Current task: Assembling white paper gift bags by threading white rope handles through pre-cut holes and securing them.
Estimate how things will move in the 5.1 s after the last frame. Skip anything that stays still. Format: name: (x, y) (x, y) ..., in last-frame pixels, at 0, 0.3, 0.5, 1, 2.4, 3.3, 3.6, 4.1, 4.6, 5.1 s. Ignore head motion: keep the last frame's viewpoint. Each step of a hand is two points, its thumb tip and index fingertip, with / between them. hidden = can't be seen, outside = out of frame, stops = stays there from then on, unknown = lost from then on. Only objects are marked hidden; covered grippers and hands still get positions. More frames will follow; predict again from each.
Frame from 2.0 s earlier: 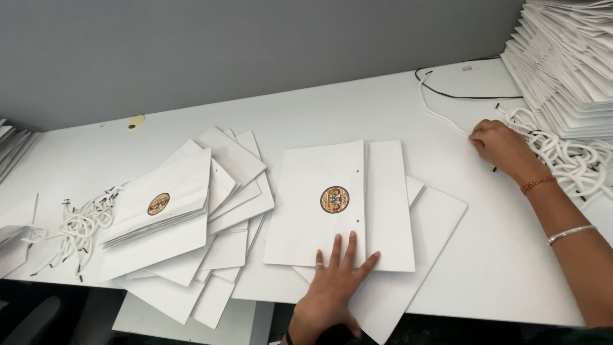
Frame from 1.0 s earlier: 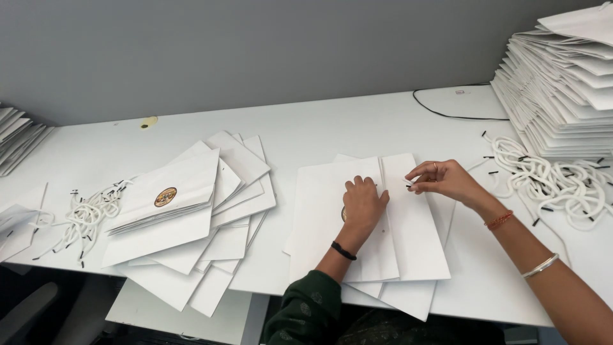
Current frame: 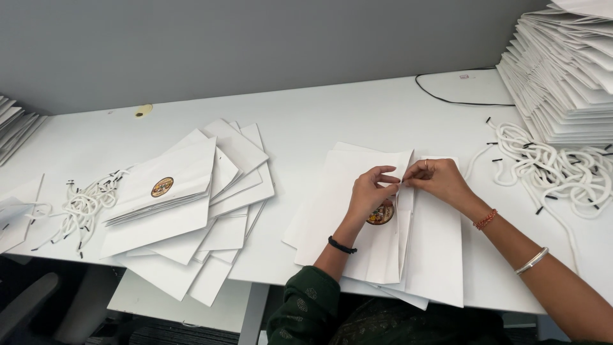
white paper gift bag with round logo: (385, 222) (385, 224) (384, 225) (390, 225) (385, 226) (384, 228) (374, 223) (395, 218) stops
white rope handle with black tips: (472, 165) (470, 167) (468, 169) (343, 169) (360, 212) (352, 224) stops
white rope handle with black tips: hidden hidden hidden hidden hidden hidden (500, 177) (508, 170) (486, 191) (483, 193)
left hand: (397, 185)/(394, 169) (399, 185)/(398, 182) (399, 182)/(396, 184) (253, 150)/(257, 146) (398, 241)/(404, 234) (372, 217)/(362, 216) (429, 246)/(391, 216) (377, 210)/(381, 202) (377, 216)/(386, 209) (389, 220)/(390, 217)
right hand: (409, 181)/(408, 179) (412, 181)/(410, 180) (411, 182)/(410, 180) (413, 189)/(416, 186) (406, 206)/(410, 194) (435, 180)/(444, 182) (489, 165)/(498, 151) (487, 148)/(489, 150) (406, 221)/(405, 218) (401, 222)/(407, 217)

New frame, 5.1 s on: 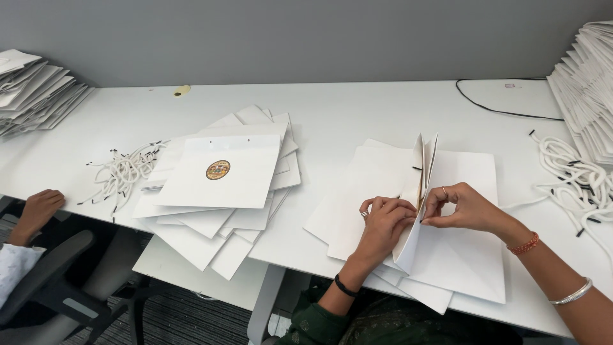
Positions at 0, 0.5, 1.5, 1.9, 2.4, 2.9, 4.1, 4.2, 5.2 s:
white rope handle with black tips: (517, 204) (517, 205) (433, 202) (469, 184) (497, 182) (498, 200) (447, 217) (447, 217) (448, 178)
left hand: (414, 221)/(415, 218) (414, 228)/(416, 227) (407, 225)/(408, 227) (405, 225)/(423, 202) (456, 204)/(457, 199) (435, 193)/(428, 161) (417, 175)/(414, 176) (416, 175)/(414, 176) (419, 174)/(411, 190)
right hand: (426, 225)/(432, 221) (424, 228)/(411, 199) (440, 211)/(435, 204) (502, 154)/(493, 147) (530, 150)/(523, 144) (536, 136)/(530, 129) (432, 177)/(432, 174) (430, 177)/(432, 171) (453, 156)/(446, 138)

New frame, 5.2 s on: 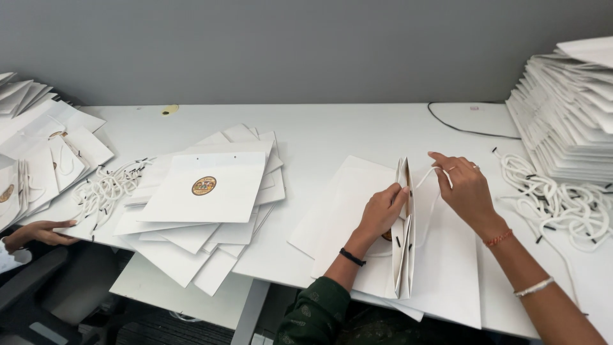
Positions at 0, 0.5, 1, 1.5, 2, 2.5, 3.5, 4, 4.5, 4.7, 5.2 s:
white paper gift bag with round logo: (402, 238) (402, 242) (402, 244) (402, 231) (403, 228) (547, 102) (589, 44) stops
white paper gift bag with round logo: (312, 225) (312, 225) (312, 225) (312, 225) (312, 225) (312, 225) (376, 227) (370, 240) stops
white rope handle with black tips: (378, 254) (378, 254) (378, 254) (378, 254) (378, 254) (498, 92) hidden hidden hidden hidden hidden
white rope handle with black tips: (433, 192) (444, 197) (444, 197) (444, 197) (444, 197) outside hidden hidden hidden hidden hidden
white rope handle with black tips: hidden hidden hidden hidden hidden hidden hidden (501, 161) (452, 168) (424, 200) (453, 208)
left hand: (407, 189)/(399, 204) (413, 196)/(408, 205) (417, 198)/(410, 206) (412, 191)/(391, 178) (463, 321)/(459, 290) (355, 242)/(349, 228) (405, 266)/(391, 239) (395, 262)/(379, 232) (368, 245)/(375, 223) (366, 245)/(366, 230) (370, 244)/(365, 251)

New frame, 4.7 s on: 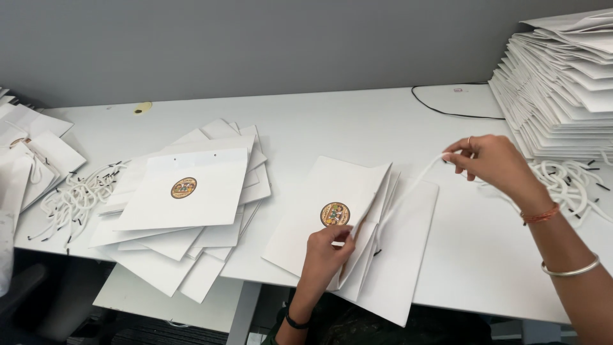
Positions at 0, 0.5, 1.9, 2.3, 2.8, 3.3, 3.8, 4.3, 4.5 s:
white paper gift bag with round logo: (354, 235) (358, 233) (362, 233) (363, 230) (366, 226) stops
white rope handle with black tips: (407, 190) (435, 196) (422, 203) (329, 220) (325, 216) (334, 216) (336, 212) stops
left hand: (351, 238)/(350, 223) (355, 236)/(351, 244) (365, 244)/(365, 244) (273, 200)/(279, 195) (273, 165)/(277, 163) (375, 189)/(380, 181) (382, 193)/(389, 182) (371, 189)/(380, 174) (373, 187)/(380, 180)
right hand: (448, 155)/(447, 155) (388, 249)/(391, 246) (373, 247)/(366, 233) (380, 242)/(370, 231) (394, 202)/(403, 176) (395, 197)/(393, 184) (397, 192)/(392, 186) (398, 190)/(396, 193) (401, 191)/(401, 195)

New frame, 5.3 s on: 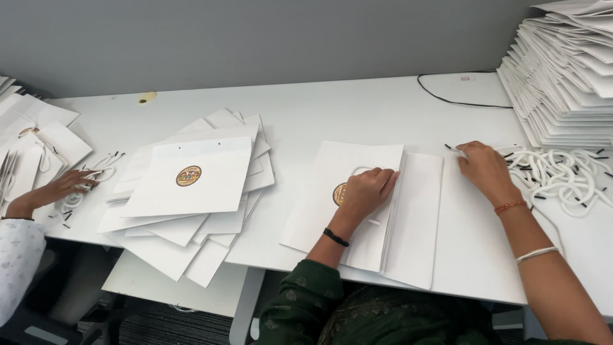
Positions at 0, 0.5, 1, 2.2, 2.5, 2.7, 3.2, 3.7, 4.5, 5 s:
white paper gift bag with round logo: (365, 212) (365, 212) (382, 196) (380, 198) (379, 202) (379, 204) (378, 205) stops
white rope handle with black tips: (466, 153) (466, 161) (462, 159) (380, 190) (385, 188) (409, 175) (394, 196) stops
bunch of white rope handles: hidden hidden hidden (415, 154) (415, 154) (415, 154) (426, 150) (457, 135) (452, 136) (461, 144)
left hand: (394, 171)/(387, 173) (396, 198)/(382, 174) (368, 170)/(373, 159) (370, 191)/(375, 198) (369, 168)/(372, 191) (371, 168)/(367, 191) (378, 180)/(369, 191) (379, 180)/(368, 194) (387, 191)/(371, 200) (402, 209)/(395, 205)
right hand: (462, 157)/(459, 150) (448, 164)/(455, 162) (409, 179)/(405, 175) (385, 204)/(376, 191) (402, 184)/(394, 172) (433, 154)/(430, 147) (398, 191)/(394, 148) (466, 137)/(467, 130) (453, 125)/(450, 119) (336, 189)/(327, 173)

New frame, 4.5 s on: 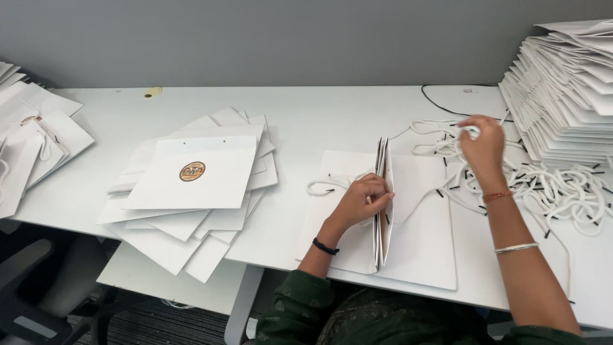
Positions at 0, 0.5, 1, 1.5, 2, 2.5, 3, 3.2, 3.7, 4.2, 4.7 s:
white paper gift bag with round logo: (381, 215) (381, 215) (382, 217) (382, 219) (382, 217) (382, 216) (386, 237) (385, 240) (386, 236) stops
white rope handle with black tips: (419, 203) (419, 203) (419, 203) (408, 208) (430, 173) (425, 195) (408, 207) (407, 210) (410, 212) (408, 214) (423, 186)
bunch of white rope handles: (460, 146) (476, 154) stops
white rope handle with black tips: (324, 186) (320, 187) (466, 110) hidden hidden hidden hidden hidden hidden hidden hidden
left hand: (392, 196)/(376, 205) (406, 216)/(399, 212) (399, 204)/(388, 202) (379, 177)/(369, 193) (369, 176)/(369, 182) (365, 168)/(371, 178) (376, 181)/(378, 180) (380, 186)/(382, 184) (380, 184)/(383, 180) (381, 185)/(381, 189) (384, 177)/(389, 180)
right hand: (460, 135)/(457, 128) (341, 193)/(331, 176) (463, 108)/(461, 102) (437, 202)/(433, 200) (472, 142)/(466, 136) (435, 153)/(427, 147) (390, 170)/(386, 166) (393, 177)/(386, 169) (391, 180)/(389, 176) (389, 178)/(381, 170) (438, 141)/(425, 149)

